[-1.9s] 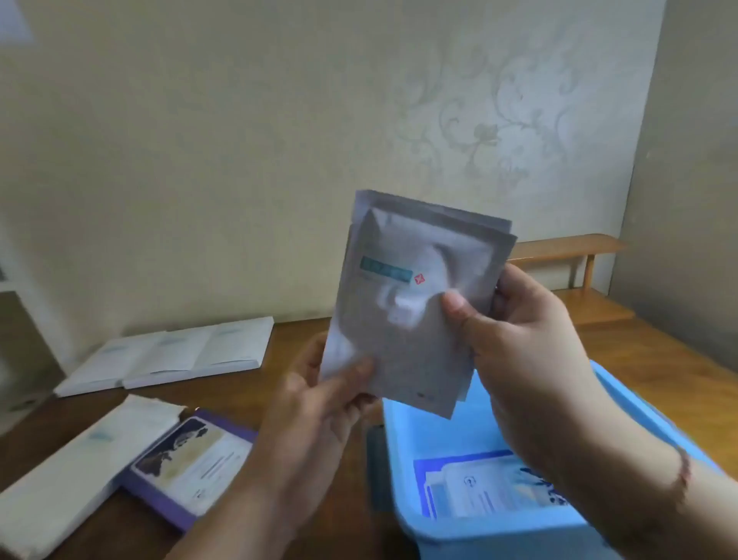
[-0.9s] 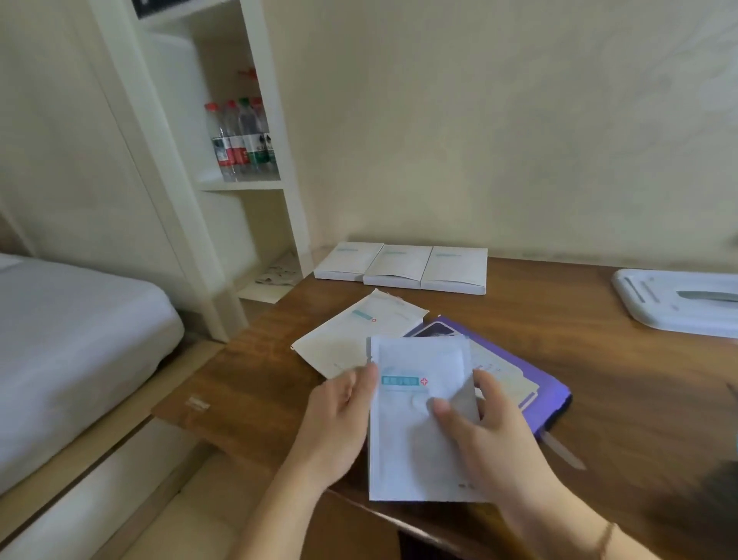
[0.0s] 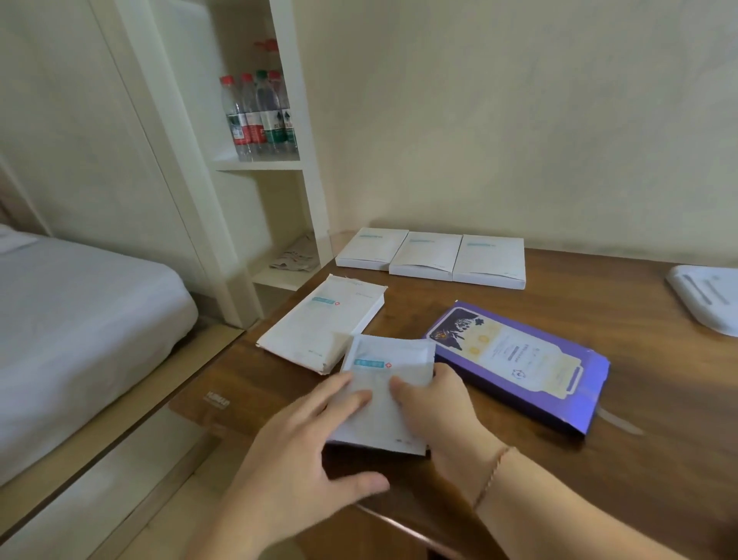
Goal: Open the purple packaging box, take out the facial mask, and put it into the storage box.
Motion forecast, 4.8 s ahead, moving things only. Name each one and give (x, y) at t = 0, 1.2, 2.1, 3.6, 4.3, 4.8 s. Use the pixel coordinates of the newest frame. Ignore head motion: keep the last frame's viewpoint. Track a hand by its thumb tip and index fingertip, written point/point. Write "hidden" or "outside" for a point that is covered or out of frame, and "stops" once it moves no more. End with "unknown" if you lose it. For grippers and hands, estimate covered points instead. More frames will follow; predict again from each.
stack of white mask packets: (384, 393) (352, 380) stops
purple packaging box: (515, 364) (526, 350) (539, 356) (550, 364) (594, 372) (594, 372)
purple facial mask packet: hidden hidden (557, 378) (628, 463) hidden outside
left hand: (388, 487)/(379, 392) (612, 427)/(610, 398) (478, 330)/(501, 330) (516, 391)/(542, 388) unknown
right hand: (392, 371)/(414, 361) (663, 433)/(661, 408) (575, 394)/(561, 384) (663, 453)/outside unknown

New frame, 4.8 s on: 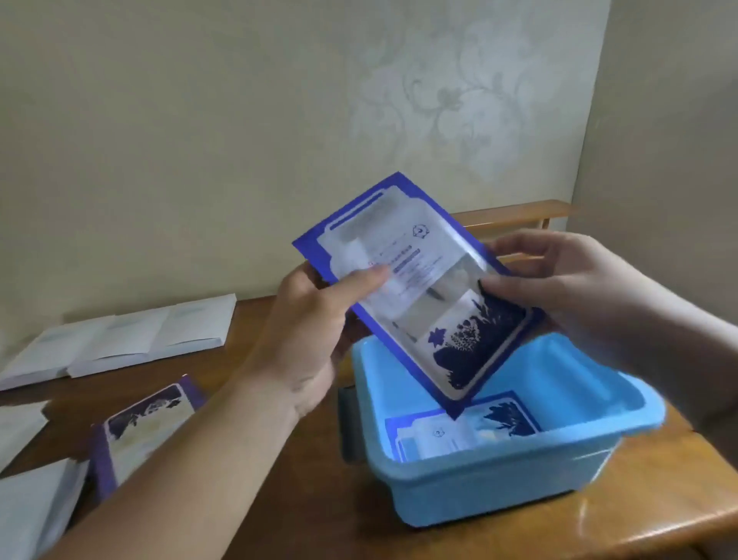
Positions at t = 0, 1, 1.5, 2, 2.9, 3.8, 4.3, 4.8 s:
purple packaging box: (148, 430) (148, 430) (148, 430) (130, 468) (101, 443) (122, 435) (153, 439) (153, 439)
purple facial mask packet: (417, 291) (442, 386) (453, 430) stops
purple facial mask packet: hidden hidden hidden hidden (116, 459) (147, 506) (243, 423) (370, 312)
left hand: (386, 272)/(389, 245) (323, 363)/(331, 352) outside/(164, 502) (144, 554)/(172, 505) (58, 434)/(79, 438) (116, 445)/(122, 452) unknown

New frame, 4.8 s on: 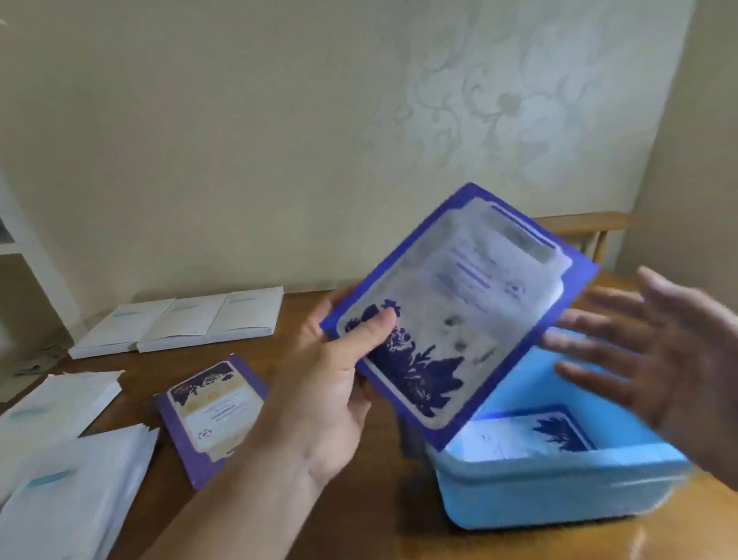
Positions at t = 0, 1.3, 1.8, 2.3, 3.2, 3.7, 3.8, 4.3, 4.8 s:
purple packaging box: (217, 416) (217, 416) (217, 416) (203, 415) (182, 408) (186, 411) (182, 422) stops
purple facial mask packet: (459, 312) (513, 448) (513, 431) stops
purple facial mask packet: hidden hidden hidden hidden (218, 443) (266, 464) (268, 466) (293, 430) (277, 381)
left hand: (411, 325)/(394, 285) (425, 331)/(428, 333) (204, 515)/(251, 439) (217, 434)/(213, 446) (183, 399)/(190, 410) (231, 426)/(226, 402) (255, 411)/(269, 376) (298, 382)/(303, 380) (226, 348)/(242, 334)
right hand: (646, 307)/(569, 305) (520, 402)/(516, 400) unknown

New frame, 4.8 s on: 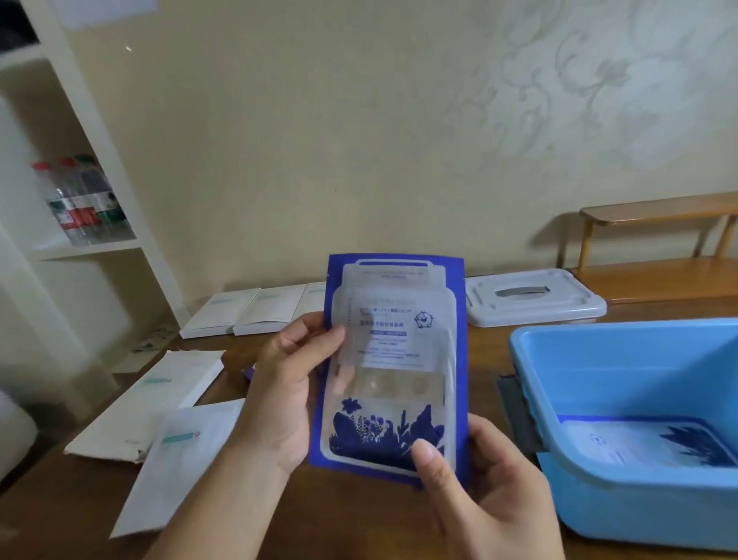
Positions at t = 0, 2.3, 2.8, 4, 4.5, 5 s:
purple packaging box: (251, 372) (308, 381) (297, 373) (297, 360) (304, 389) (333, 372)
purple facial mask packet: (392, 364) (592, 434) (592, 434) (592, 434) (592, 434) hidden
purple facial mask packet: hidden hidden (322, 390) (332, 417) (397, 455) (502, 517)
left hand: (338, 330)/(350, 317) (324, 453)/(320, 426) (277, 380)/(282, 382) (247, 357)/(260, 372) (302, 420)/(305, 421) (479, 448)/(501, 439)
right hand: (396, 467)/(412, 426) (340, 488)/(324, 456) (331, 435)/(313, 412) (354, 435)/(353, 435) unknown

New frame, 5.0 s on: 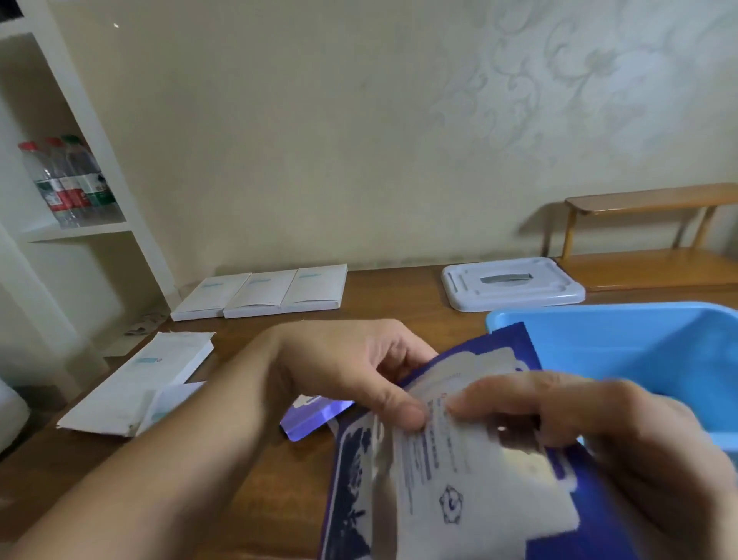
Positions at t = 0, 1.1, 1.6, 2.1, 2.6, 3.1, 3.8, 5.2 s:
purple packaging box: (311, 412) (311, 412) (311, 412) (290, 375) (251, 358) (221, 346) (232, 346) (248, 350)
purple facial mask packet: (455, 468) (614, 413) (592, 418) (592, 418) hidden hidden hidden hidden
left hand: (437, 408)/(464, 406) (556, 318)/(562, 310) (485, 291)/(488, 295) (296, 446)/(309, 384) (248, 370)/(264, 352) (237, 298)/(242, 282) (249, 303)/(256, 285) (262, 300)/(263, 290)
right hand: (677, 544)/(410, 370) (648, 399)/(634, 384) unknown

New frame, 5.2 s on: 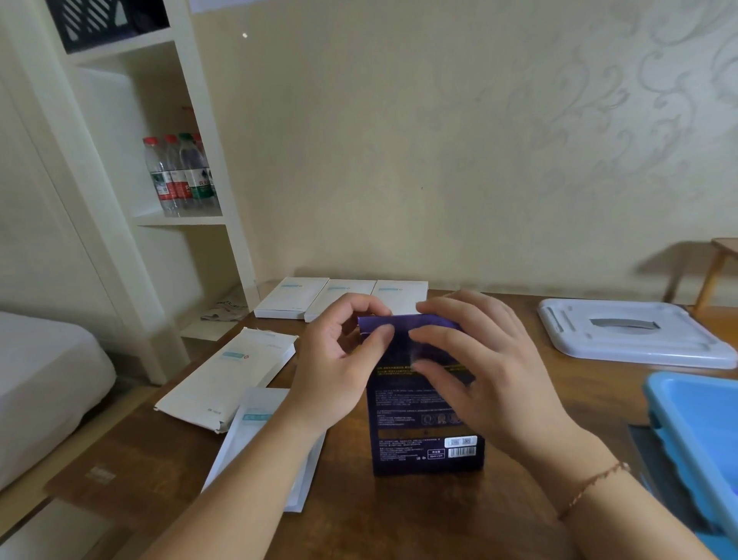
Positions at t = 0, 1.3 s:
right hand: (417, 354)/(418, 329) (423, 268)/(423, 275)

